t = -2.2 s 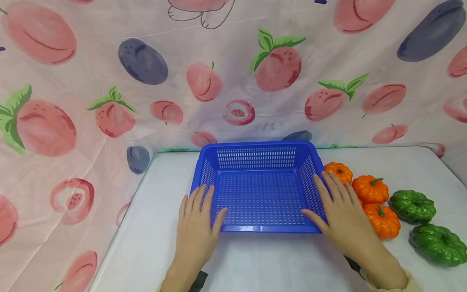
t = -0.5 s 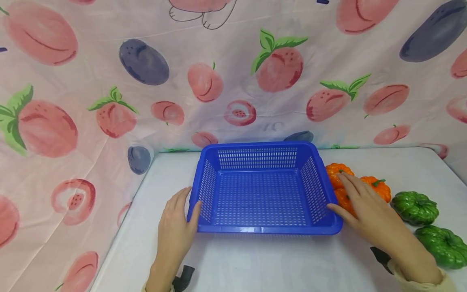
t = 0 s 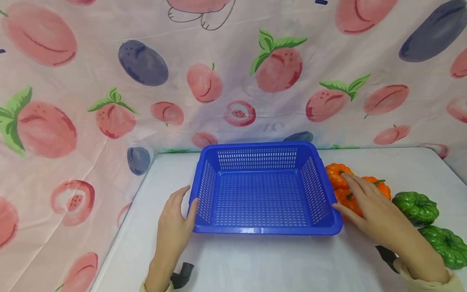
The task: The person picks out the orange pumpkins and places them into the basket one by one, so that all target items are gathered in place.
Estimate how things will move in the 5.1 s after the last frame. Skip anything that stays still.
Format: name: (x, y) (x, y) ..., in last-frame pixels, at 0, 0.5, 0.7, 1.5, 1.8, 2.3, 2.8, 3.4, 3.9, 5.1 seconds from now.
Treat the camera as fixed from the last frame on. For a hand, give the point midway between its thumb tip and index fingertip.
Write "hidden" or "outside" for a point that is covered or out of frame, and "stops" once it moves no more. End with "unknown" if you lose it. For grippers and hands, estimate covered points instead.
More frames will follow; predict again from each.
small orange pumpkin: (347, 203) (347, 203) (347, 203) (347, 203) (347, 203) (345, 204) (344, 203) (346, 201) (348, 193) (350, 182)
right hand: (337, 189) (344, 191) (343, 192) (339, 194) (337, 196) (334, 200) (334, 200) (337, 197) (339, 192) (342, 179)

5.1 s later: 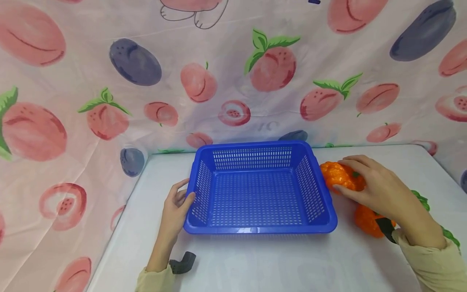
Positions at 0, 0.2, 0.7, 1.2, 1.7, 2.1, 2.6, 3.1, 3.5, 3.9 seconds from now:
small orange pumpkin: (344, 179) (341, 178) (332, 173) (321, 172) (308, 170) (294, 169) (282, 168) (270, 170) (266, 171) (259, 174)
right hand: (337, 176) (334, 175) (324, 172) (313, 171) (301, 169) (288, 169) (276, 169) (264, 171) (260, 173) (254, 175)

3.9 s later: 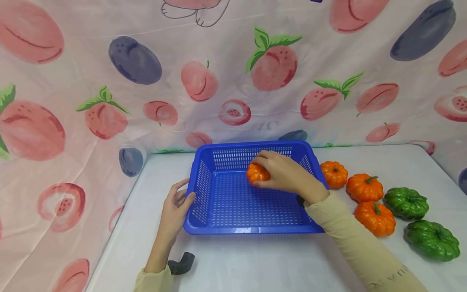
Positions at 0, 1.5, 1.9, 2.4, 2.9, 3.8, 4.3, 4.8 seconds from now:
small orange pumpkin: (259, 174) (242, 172) stops
right hand: (254, 174) (238, 173) (236, 173) (235, 174) (234, 175) (233, 176) (233, 175) (235, 172)

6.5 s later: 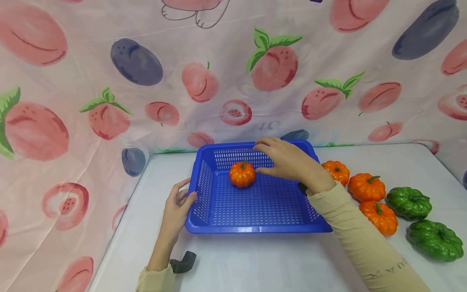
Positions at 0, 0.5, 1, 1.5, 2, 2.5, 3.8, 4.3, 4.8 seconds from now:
right hand: (257, 161) (268, 158) (277, 157) (287, 157) (297, 156) (305, 158) (321, 160) (324, 160) (324, 163)

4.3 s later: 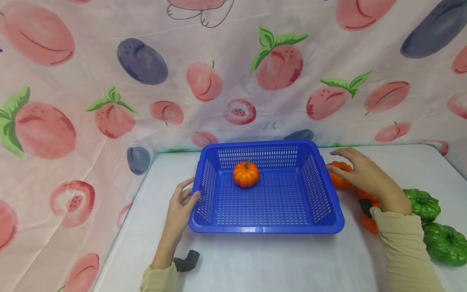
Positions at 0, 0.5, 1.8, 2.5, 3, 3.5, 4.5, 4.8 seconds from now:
small orange pumpkin: (339, 174) (339, 174) (338, 173) (338, 172) (340, 172) (342, 169) (341, 155) (341, 152)
right hand: (329, 161) (329, 164) (331, 169) (332, 169) (334, 167) (335, 166) (333, 153) (334, 151)

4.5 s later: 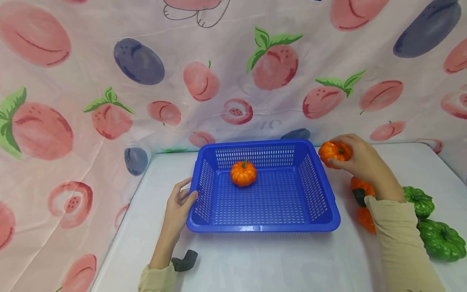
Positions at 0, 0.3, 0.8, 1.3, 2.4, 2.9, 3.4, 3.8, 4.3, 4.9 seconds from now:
small orange pumpkin: (335, 153) (335, 151) (332, 147) (326, 144) (299, 144) (290, 150) (286, 154) (283, 157) (280, 160) (274, 163)
right hand: (329, 152) (330, 150) (326, 147) (320, 143) (294, 145) (284, 150) (281, 155) (279, 158) (275, 162) (270, 165)

